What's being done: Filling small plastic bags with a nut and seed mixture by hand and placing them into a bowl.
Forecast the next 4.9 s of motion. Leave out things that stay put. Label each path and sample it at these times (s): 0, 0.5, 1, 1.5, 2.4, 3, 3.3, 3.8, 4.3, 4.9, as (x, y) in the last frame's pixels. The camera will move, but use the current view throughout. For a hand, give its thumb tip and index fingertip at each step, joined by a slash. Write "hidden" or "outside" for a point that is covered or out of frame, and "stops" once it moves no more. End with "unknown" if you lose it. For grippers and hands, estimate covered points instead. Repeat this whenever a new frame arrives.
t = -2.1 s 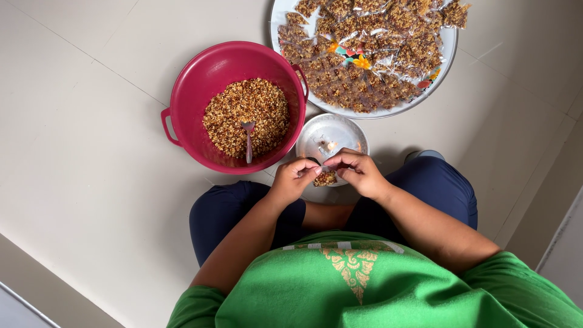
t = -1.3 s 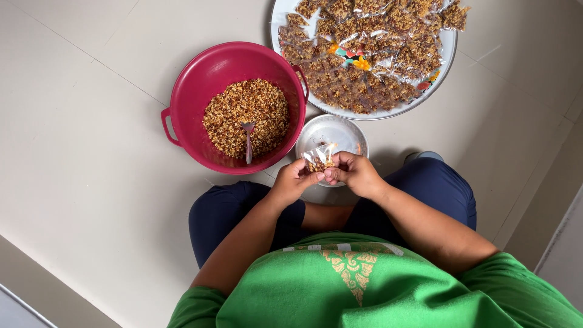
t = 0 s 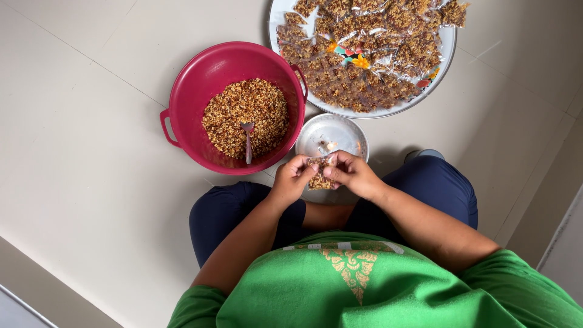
small clear bag of nut mix: (320, 175) (321, 162) (316, 153) (325, 171) (364, 18) hidden hidden hidden hidden hidden
small clear bag of nut mix: (292, 19) (292, 19) (292, 19) (292, 19) (292, 19) (292, 19) (336, 19) (352, 164) (334, 180) (324, 181)
left hand: (318, 165)/(317, 166) (323, 174)/(315, 177) (321, 169)/(316, 160) (327, 172)/(321, 173) (339, 188)/(346, 179) (347, 191)/(355, 183) (344, 190)/(352, 183) (343, 188)/(341, 154) (332, 179)/(331, 175) (324, 173)/(326, 169)
right hand: (323, 172)/(330, 171) (326, 169)/(334, 171) (323, 176)/(320, 163) (329, 166)/(331, 157) (376, 23)/(378, 20) (312, 24)/(306, 20) (338, 25)/(341, 17) (361, 176)/(363, 175) (340, 182)/(344, 177) (334, 172)/(336, 171)

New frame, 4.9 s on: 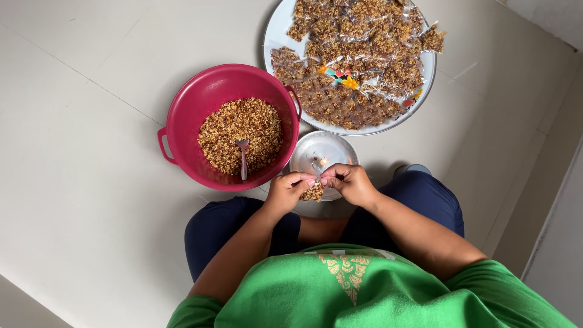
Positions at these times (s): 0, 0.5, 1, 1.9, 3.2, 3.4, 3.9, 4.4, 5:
small clear bag of nut mix: (312, 191) (333, 193) (334, 186) (324, 189) (325, 192) (324, 192) (325, 185) (324, 183) (322, 181)
red plastic basin of nut mix: (233, 128) (231, 119) (242, 123) stops
left hand: (313, 184)/(314, 180) (290, 175)/(288, 151) (296, 176)/(304, 161) (320, 174)/(320, 171) (315, 176)/(317, 170) (316, 177)/(315, 167) (330, 192)/(327, 183) (328, 193)/(325, 184) (325, 190)/(322, 178)
right hand: (322, 182)/(324, 181) (335, 194)/(335, 191) (336, 190)/(336, 187) (331, 174)/(333, 172) (333, 173)/(331, 170) (332, 175)/(330, 171) (333, 171)/(334, 167) (334, 169)/(335, 166) (330, 172)/(332, 171)

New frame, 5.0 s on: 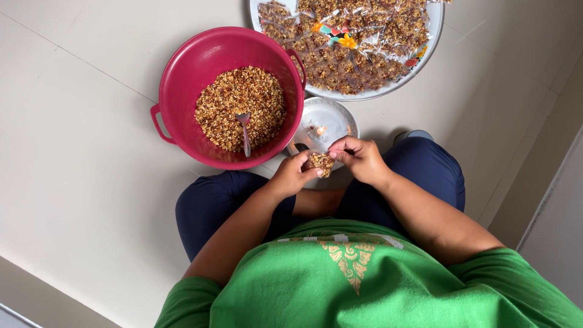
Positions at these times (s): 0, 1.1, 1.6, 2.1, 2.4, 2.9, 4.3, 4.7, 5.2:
left hand: (322, 172)/(319, 160) (317, 174)/(318, 157) (323, 176)/(322, 154) (300, 146)/(322, 150) (290, 139)/(326, 152) (317, 165)/(322, 160) (313, 155)/(315, 148) (312, 157)/(313, 148) (314, 159)/(315, 154)
right hand: (328, 154)/(330, 153) (331, 156)/(333, 155) (332, 158)/(332, 158) (334, 147)/(333, 146) (338, 142)/(338, 141) (338, 148)/(338, 146) (332, 152)/(332, 149) (331, 153)/(331, 146) (333, 157)/(332, 153)

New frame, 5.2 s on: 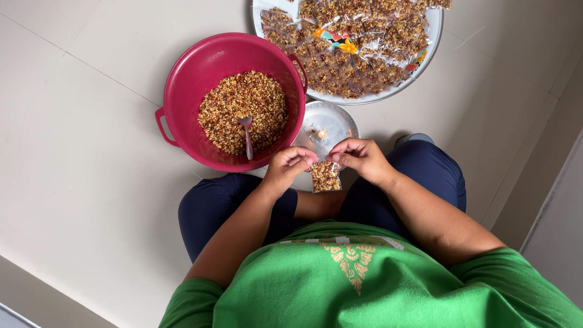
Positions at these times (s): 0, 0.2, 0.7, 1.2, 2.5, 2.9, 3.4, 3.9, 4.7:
small clear bag of nut mix: (325, 175) (324, 175) (324, 172) (320, 171) (318, 173) (321, 173) (324, 173) (327, 168) (343, 162)
left hand: (314, 161)/(316, 156) (317, 164)/(314, 160) (317, 161)/(315, 155) (316, 164)/(318, 160) (315, 167)/(317, 166) (314, 167)/(316, 165) (317, 169)/(318, 167) (318, 167)/(312, 171) (328, 153)/(328, 150)
right hand: (333, 159)/(332, 155) (329, 163)/(330, 158) (328, 163)/(329, 160) (327, 164)/(326, 160) (322, 164)/(330, 166) (334, 159)/(342, 160) (325, 166)/(329, 167) (332, 164)/(340, 166) (343, 148)/(345, 146)

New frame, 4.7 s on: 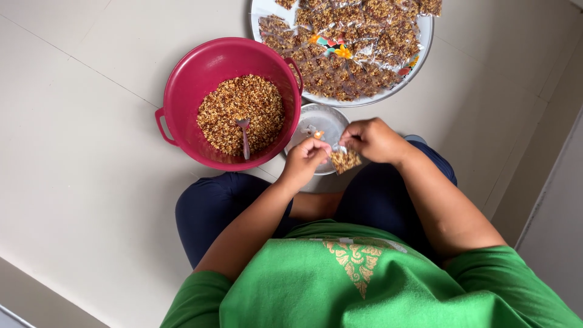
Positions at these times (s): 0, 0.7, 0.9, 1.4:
small clear bag of nut mix: (343, 159) (331, 163) (328, 162) (314, 163)
left hand: (328, 150)/(329, 147) (316, 154)/(314, 153) (314, 156)/(312, 155) (301, 154)/(299, 154)
right hand: (343, 145)/(345, 143) (331, 146)/(331, 143) (327, 146)/(331, 144) (319, 143)/(322, 144)

